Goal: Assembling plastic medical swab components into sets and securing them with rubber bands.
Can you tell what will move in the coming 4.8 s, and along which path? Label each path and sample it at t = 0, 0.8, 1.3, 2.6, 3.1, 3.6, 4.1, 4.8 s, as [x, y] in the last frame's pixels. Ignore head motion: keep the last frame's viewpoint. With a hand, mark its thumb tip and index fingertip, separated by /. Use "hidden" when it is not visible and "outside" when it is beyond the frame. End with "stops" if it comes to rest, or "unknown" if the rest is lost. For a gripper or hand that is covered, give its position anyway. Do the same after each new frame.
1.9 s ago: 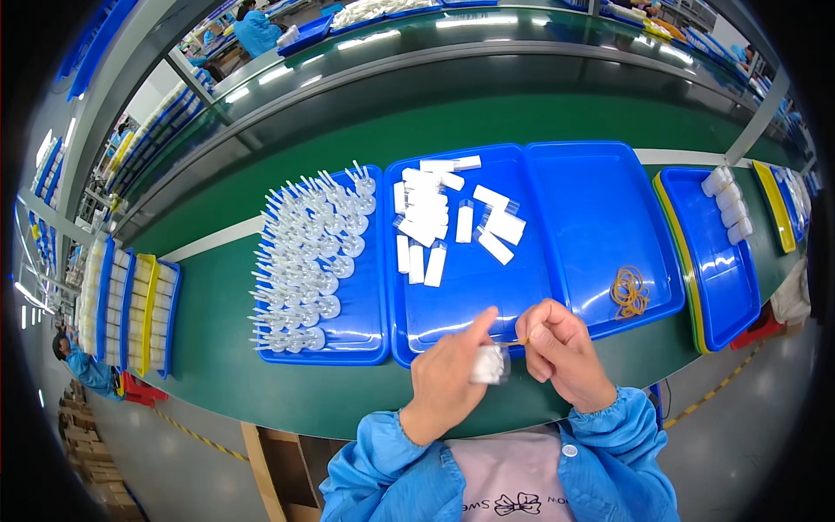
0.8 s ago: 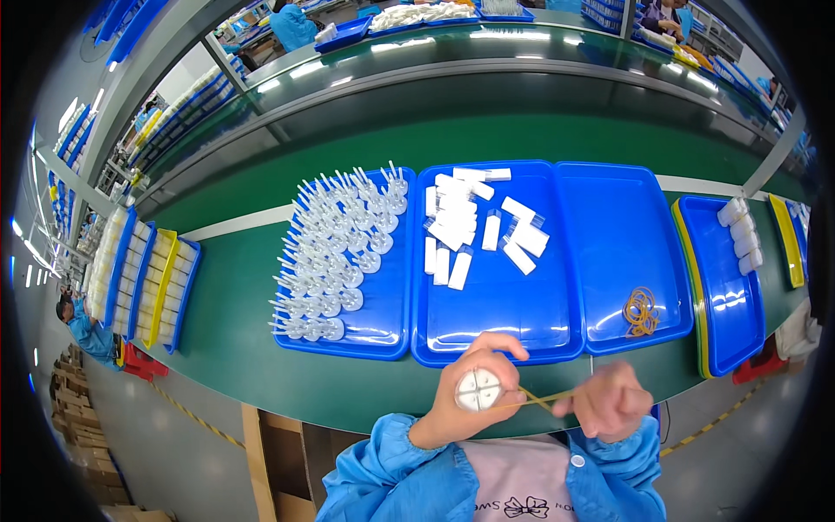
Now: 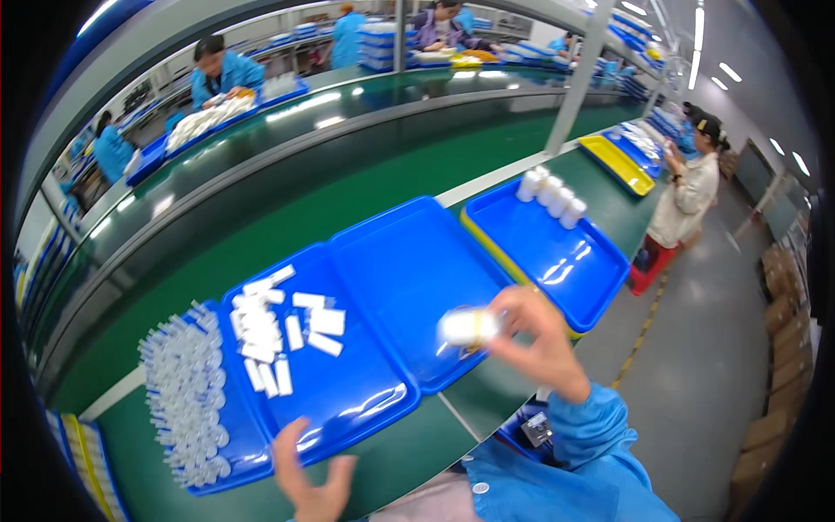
white swab bundle: [470, 326] [593, 228] [585, 231] stops
clear pronged swab holder: hidden hidden [234, 433] [350, 452] [360, 459] [374, 456] [353, 450] [327, 444]
white swab in clear sleeve: hidden hidden hidden [365, 395] [372, 411] [385, 440] [356, 432] [332, 430]
white swab in clear sleeve: hidden hidden hidden [337, 378] [337, 378] [337, 378] [337, 379] [336, 340]
tan rubber band: [478, 326] [593, 229] hidden hidden hidden hidden hidden hidden
left hand: [338, 459]/[298, 424] [205, 433]/[189, 412] [251, 451]/[232, 443] [343, 464]/[344, 454] [357, 467]/[350, 455] [374, 463]/[362, 456] [355, 465]/[341, 454] [327, 456]/[324, 449]
right hand: [489, 342]/[494, 309] [601, 217]/[613, 203] [363, 331]/[336, 295] [367, 391]/[362, 388] [376, 413]/[368, 404] [382, 450]/[372, 444] [351, 394]/[332, 384] [329, 324]/[320, 319]

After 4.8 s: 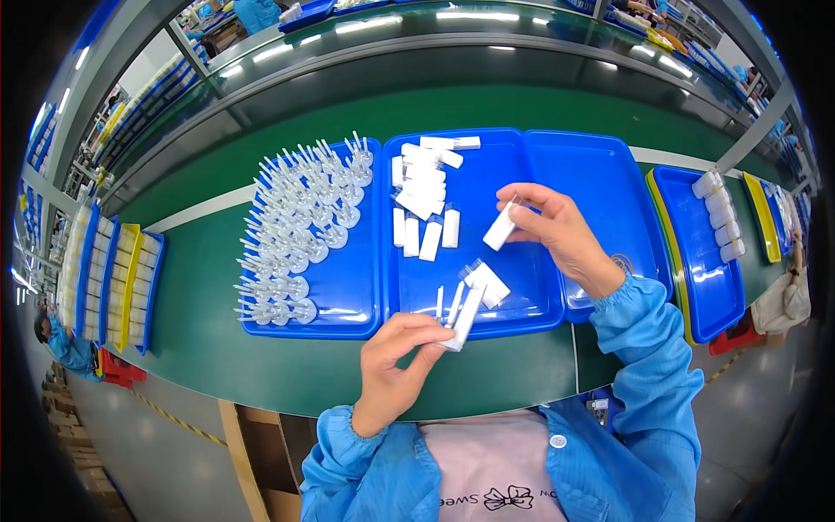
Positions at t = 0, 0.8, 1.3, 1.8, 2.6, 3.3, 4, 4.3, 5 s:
clear pronged swab holder: [453, 329] [473, 327] [471, 325] [435, 302] [486, 320] [454, 311] [441, 307] [396, 290] [480, 337]
white swab in clear sleeve: [466, 316] [490, 314] [495, 316] hidden hidden hidden hidden hidden hidden
white swab in clear sleeve: [502, 226] [502, 261] [480, 308] [449, 286] hidden hidden hidden hidden hidden
white swab in clear sleeve: [493, 281] hidden hidden hidden [500, 255] [455, 290] [439, 288] [399, 271] hidden
white swab in clear sleeve: [481, 290] [481, 290] [481, 290] [481, 290] [481, 290] [481, 290] [481, 290] [472, 282] [498, 276]
left hand: [443, 342]/[448, 333] [461, 337]/[473, 329] [459, 335]/[453, 316] [427, 315]/[426, 299] [472, 335]/[486, 320] [440, 328]/[430, 314] [429, 328]/[419, 316] [388, 310]/[379, 295] [457, 367]/[484, 349]
right hand: [512, 205]/[500, 197] [509, 237]/[496, 227] [495, 279]/[480, 268] [494, 280]/[481, 263] [501, 236]/[496, 219] [486, 323]/[500, 239] [451, 334]/[470, 240] [471, 290]/[466, 263] [498, 246]/[489, 231]

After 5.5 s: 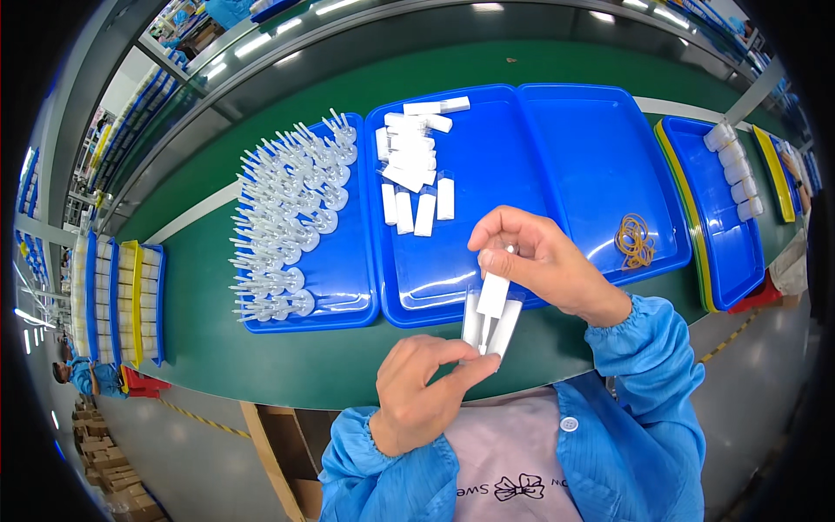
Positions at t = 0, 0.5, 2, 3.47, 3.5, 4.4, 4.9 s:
clear pronged swab holder: [485, 338] [489, 340] [469, 337] [436, 321] [432, 323] [495, 350] [509, 333]
white swab in clear sleeve: [494, 290] [495, 329] hidden hidden hidden hidden hidden
tan rubber band: hidden hidden [663, 234] [480, 337] [487, 330] [498, 331] [504, 332]
left hand: [463, 373]/[493, 357] [471, 351]/[416, 303] [457, 304]/[484, 320] [491, 348]/[466, 316] [478, 348]/[450, 310] [507, 346]/[501, 287] [483, 346]/[474, 292]
right hand: [481, 260]/[475, 252] [484, 308]/[474, 299] [664, 225]/[666, 224] [523, 376]/[508, 354] [536, 357]/[526, 331] [507, 364]/[501, 336] [542, 360]/[550, 331]

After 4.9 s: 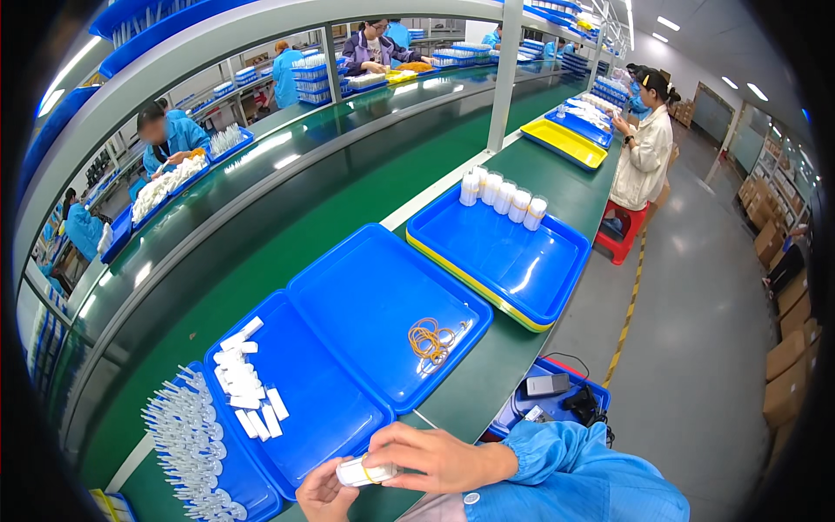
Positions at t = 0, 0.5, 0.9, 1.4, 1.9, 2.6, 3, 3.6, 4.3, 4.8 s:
clear pronged swab holder: [365, 471] [359, 453] [507, 313] [554, 222] stops
clear pronged swab holder: hidden hidden hidden hidden hidden hidden [232, 511] [222, 508] [227, 514] [297, 497]
white swab in clear sleeve: hidden hidden hidden hidden hidden hidden hidden hidden [290, 404] [286, 436]
tan rubber band: [364, 471] [358, 462] [510, 313] [554, 224] [553, 225] hidden hidden hidden hidden hidden
left hand: [359, 487]/[333, 455] [375, 478]/[322, 438] [324, 480]/[301, 458] [256, 489]/[245, 478] [260, 485]/[253, 475] [270, 517]/[262, 510] outside [235, 509]/[220, 506] outside/[224, 517] [307, 506]/[303, 499]
right hand: [389, 478]/[368, 461] [386, 483]/[365, 472] [516, 327]/[526, 302] [554, 219]/[562, 203] [552, 220]/[561, 197] [272, 386]/[263, 381] [325, 443]/[311, 444] [262, 427]/[241, 416] [283, 394]/[267, 379] [278, 420]/[268, 411]

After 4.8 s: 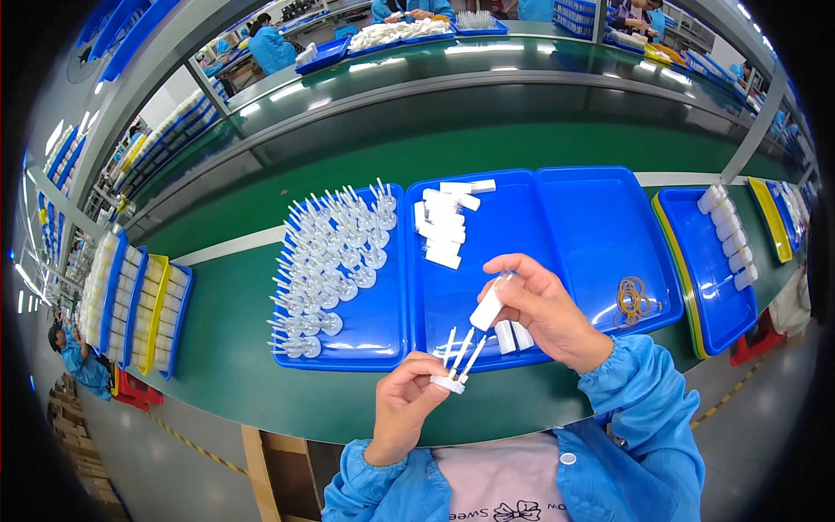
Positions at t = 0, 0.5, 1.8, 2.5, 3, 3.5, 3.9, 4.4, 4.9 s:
clear pronged swab holder: [453, 371] [453, 371] [475, 372] [482, 368] [460, 347] [472, 358] [484, 365] [484, 367] [486, 373]
white swab in clear sleeve: [491, 304] [487, 317] [492, 355] [499, 357] hidden hidden hidden hidden hidden
white swab in clear sleeve: hidden hidden [505, 283] [495, 328] [464, 334] [485, 345] [498, 355] [497, 357] hidden
white swab in clear sleeve: [522, 334] [522, 334] [522, 334] [522, 334] [520, 329] [520, 281] [500, 299] [499, 313] [505, 337]
left hand: [445, 384]/[446, 375] [448, 383]/[449, 373] [467, 386]/[466, 375] [470, 379]/[474, 365] [453, 360]/[448, 346] [463, 372]/[465, 362] [471, 376]/[481, 365] [474, 380]/[483, 371] [475, 390]/[482, 381]
right hand: [501, 284]/[485, 269] [503, 292]/[485, 289] [522, 261]/[505, 256] [503, 301]/[490, 295] [513, 325]/[512, 302] [527, 269]/[519, 252] [509, 285]/[500, 268] [514, 295]/[506, 285] [510, 314]/[504, 313]

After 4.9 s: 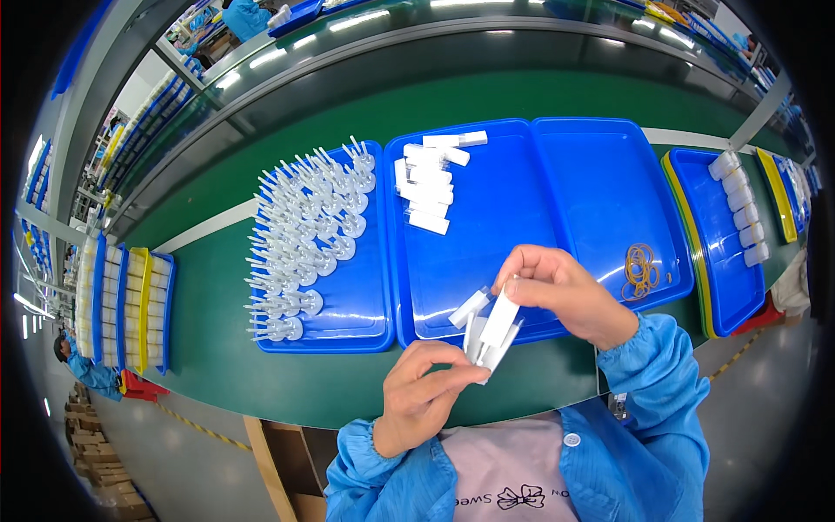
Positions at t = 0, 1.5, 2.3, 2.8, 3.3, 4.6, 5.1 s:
clear pronged swab holder: [480, 360] [469, 371] [483, 358] [481, 388] [456, 375] [510, 398] [451, 363]
white swab in clear sleeve: [468, 308] [491, 292] [491, 345] hidden hidden hidden hidden
tan rubber band: hidden hidden hidden hidden [656, 270] hidden [517, 393]
left hand: [468, 376]/[475, 367] [453, 381]/[457, 373] [468, 374]/[447, 339] [503, 413]/[521, 361] [463, 382]/[470, 368] [535, 401]/[534, 377] [422, 355]/[443, 349]
right hand: [507, 291]/[500, 290] [510, 264]/[499, 243] [508, 330]/[492, 313] [628, 278]/[630, 255] [663, 264]/[667, 260] [521, 389]/[520, 377] [562, 440]/[549, 425]

